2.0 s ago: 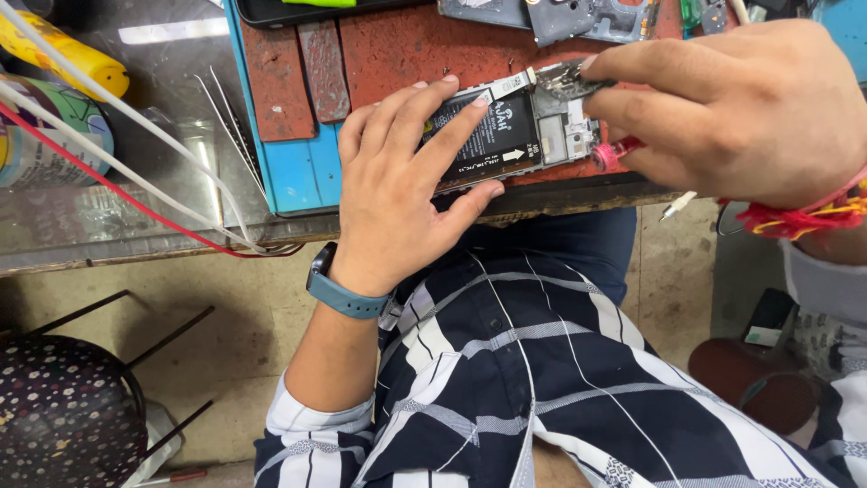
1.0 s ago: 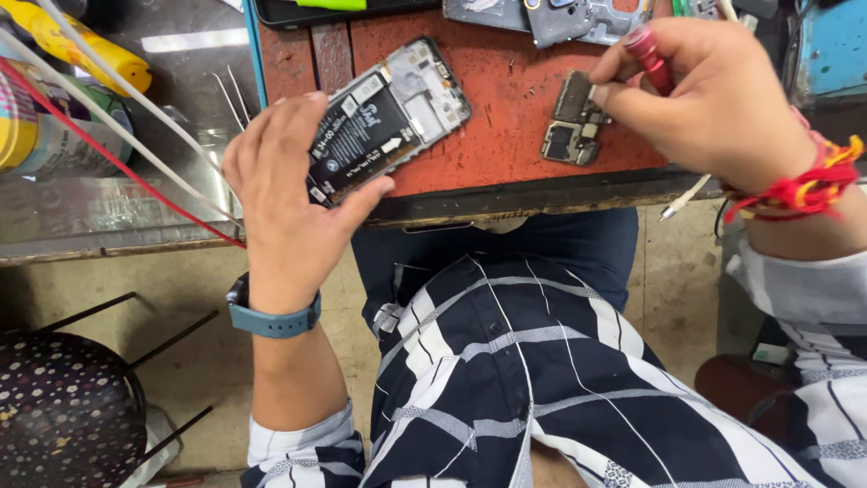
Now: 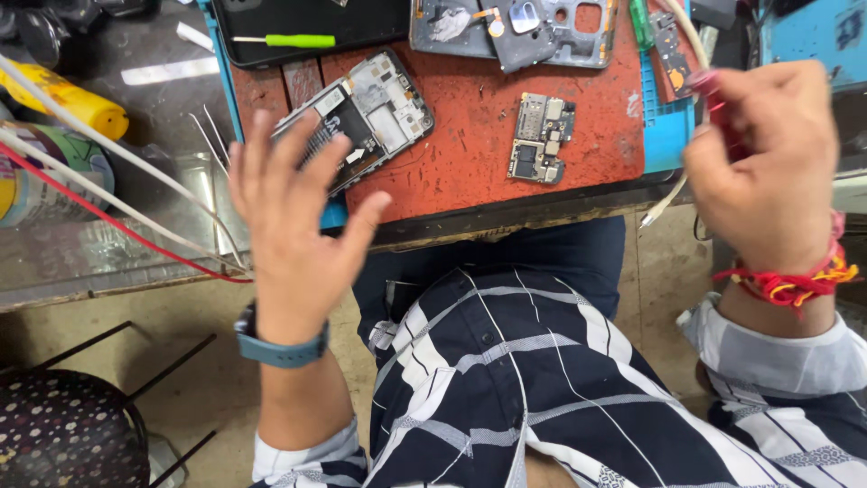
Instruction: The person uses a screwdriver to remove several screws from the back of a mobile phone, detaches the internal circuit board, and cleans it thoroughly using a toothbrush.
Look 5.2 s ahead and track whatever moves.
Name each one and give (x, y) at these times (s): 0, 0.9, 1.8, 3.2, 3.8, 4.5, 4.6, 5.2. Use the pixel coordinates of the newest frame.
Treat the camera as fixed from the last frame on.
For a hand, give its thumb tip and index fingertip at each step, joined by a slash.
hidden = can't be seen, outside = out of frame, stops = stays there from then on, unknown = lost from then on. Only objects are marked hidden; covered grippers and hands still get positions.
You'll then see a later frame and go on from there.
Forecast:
phone circuit board: (540, 138) (547, 135) (547, 148) (550, 164) (539, 158) (524, 160) (516, 156) (505, 149)
red precision screwdriver: (718, 111) (780, 70) (740, 97) stops
white toothbrush: hidden hidden (789, 34) (663, 159) (682, 150) (597, 132) (627, 117) (644, 141)
left hand: (386, 196)/(344, 138) (525, 185)/(529, 122) (526, 189)/(530, 127) (512, 186)/(491, 106) (558, 208)/(506, 117) (495, 192)/(531, 160) (499, 195)/(516, 148) (505, 138)/(499, 94)
right hand: (714, 130)/(712, 95) (733, 92)/(738, 77) (823, 78)/(830, 31) (704, 198)/(701, 167) (694, 206)/(688, 176) (582, 191)/(591, 160) (623, 170)/(612, 154) (647, 189)/(639, 154)

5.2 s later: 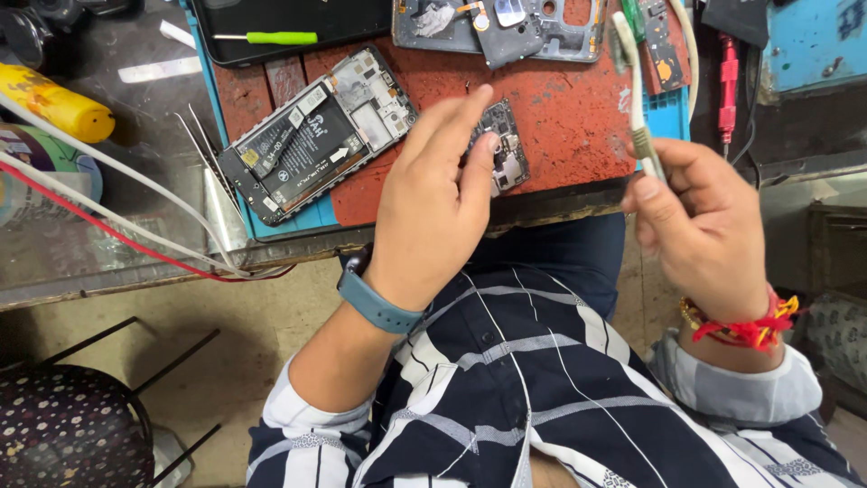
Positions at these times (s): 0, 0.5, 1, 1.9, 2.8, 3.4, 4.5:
phone circuit board: (497, 146) (494, 146) (493, 148) (507, 175) (510, 164) (505, 162) (503, 163)
white toothbrush: (641, 136) (566, 206) (546, 182) (610, 188) (647, 190) (594, 204) (597, 210)
left hand: (492, 136)/(485, 91) (508, 194)/(469, 109) (510, 196)/(457, 89) (512, 224)/(496, 119) (503, 212)/(484, 119) (508, 206)/(479, 106) (506, 204)/(478, 110)
right hand: (643, 186)/(636, 149) (576, 256)/(565, 203) (563, 253)/(555, 191) (615, 253)/(618, 187) (663, 264)/(659, 197) (622, 262)/(597, 205) (620, 268)/(599, 214)

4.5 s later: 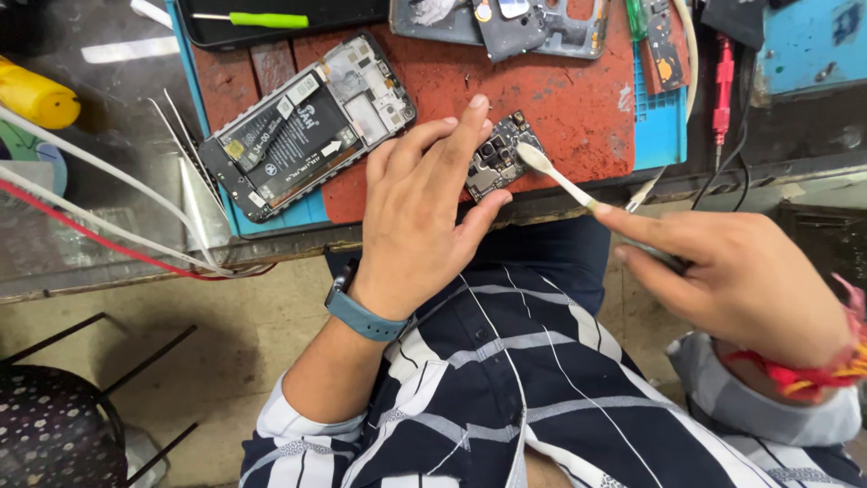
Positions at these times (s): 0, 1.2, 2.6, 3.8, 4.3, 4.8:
white toothbrush: (593, 205) (571, 181) (585, 187) (667, 133) (538, 173) (523, 183)
left hand: (503, 198)/(478, 100) (502, 197)/(459, 85) (499, 198)/(460, 90) (502, 199)/(479, 98) (481, 198)/(484, 112) (480, 199)/(484, 113)
right hand: (616, 263)/(595, 209) (598, 236)/(574, 183) (612, 237)/(594, 189) (635, 191)/(633, 152) (550, 167)/(540, 142) (550, 165)/(557, 154)

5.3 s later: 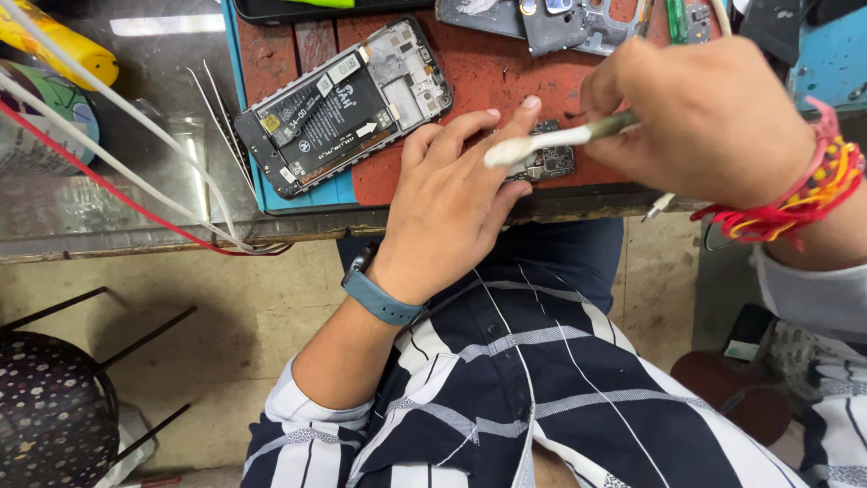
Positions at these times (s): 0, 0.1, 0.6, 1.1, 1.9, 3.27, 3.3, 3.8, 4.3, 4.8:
phone circuit board: (542, 155) (542, 154) (542, 149) (536, 150) (533, 151) (563, 128) (563, 125) (555, 136) (564, 131) (558, 129)
white toothbrush: (596, 130) (605, 105) (417, 41) (615, 90) (623, 113) (594, 113) (587, 114) (565, 112) (610, 98) (604, 130)
left hand: (523, 188)/(532, 106) (524, 188)/(532, 114) (523, 182)/(529, 143) (528, 188)/(522, 103) (523, 192)/(515, 112) (588, 178)/(538, 80) (586, 177)/(537, 78) (580, 180)/(523, 79) (579, 177)/(525, 80) (576, 177)/(520, 97)
right hand: (586, 136)/(616, 101) (578, 113)/(626, 74) (423, 67)/(443, 38) (581, 119)/(596, 82) (570, 147)/(575, 91) (578, 141)/(576, 105) (575, 141)/(572, 104) (567, 137)/(549, 90) (584, 128)/(595, 95) (583, 155)/(596, 131)

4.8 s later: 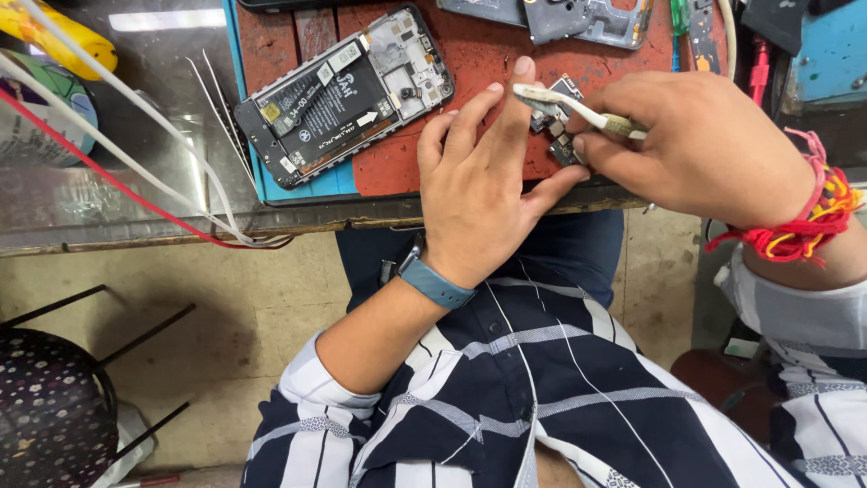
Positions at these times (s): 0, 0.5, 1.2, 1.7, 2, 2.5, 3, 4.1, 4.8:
phone circuit board: (561, 122) (560, 122) (569, 121) (573, 117) (546, 110) (554, 116) (562, 123) (595, 129) (600, 139)
white toothbrush: (607, 123) (590, 114) (622, 122) (661, 117) (587, 101) (459, 65) (612, 139) (651, 120) (656, 128)
left hand: (579, 172)/(522, 88) (576, 170)/(533, 77) (571, 160)/(543, 97) (561, 144)/(561, 123) (436, 131)/(429, 113) (389, 114)/(384, 75) (442, 163)/(473, 120) (588, 165)/(572, 94) (566, 184)/(577, 142)
right hand: (586, 149)/(599, 124) (585, 144)/(591, 113) (602, 146)/(609, 118) (620, 145)/(635, 121) (545, 128)/(555, 111) (453, 80)/(449, 55) (570, 181)/(583, 110) (622, 130)/(634, 102) (650, 129)/(647, 105)

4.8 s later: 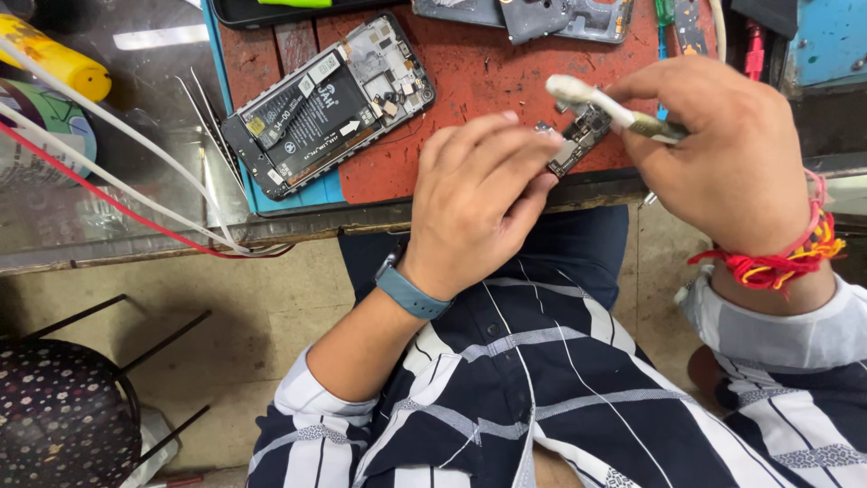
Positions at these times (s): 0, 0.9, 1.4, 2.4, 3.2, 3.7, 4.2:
white toothbrush: (634, 121) (583, 117) (579, 118) (592, 104) (582, 102) (622, 101) (593, 116)
left hand: (547, 183)/(553, 141) (559, 177)/(552, 145) (560, 178)/(553, 146) (570, 179)/(555, 152) stops
right hand: (628, 122)/(622, 98) (589, 136)/(610, 111) (590, 135)/(606, 107) (589, 126)/(605, 97) (593, 127)/(616, 99) (611, 133)/(626, 99) (586, 139)/(596, 115)

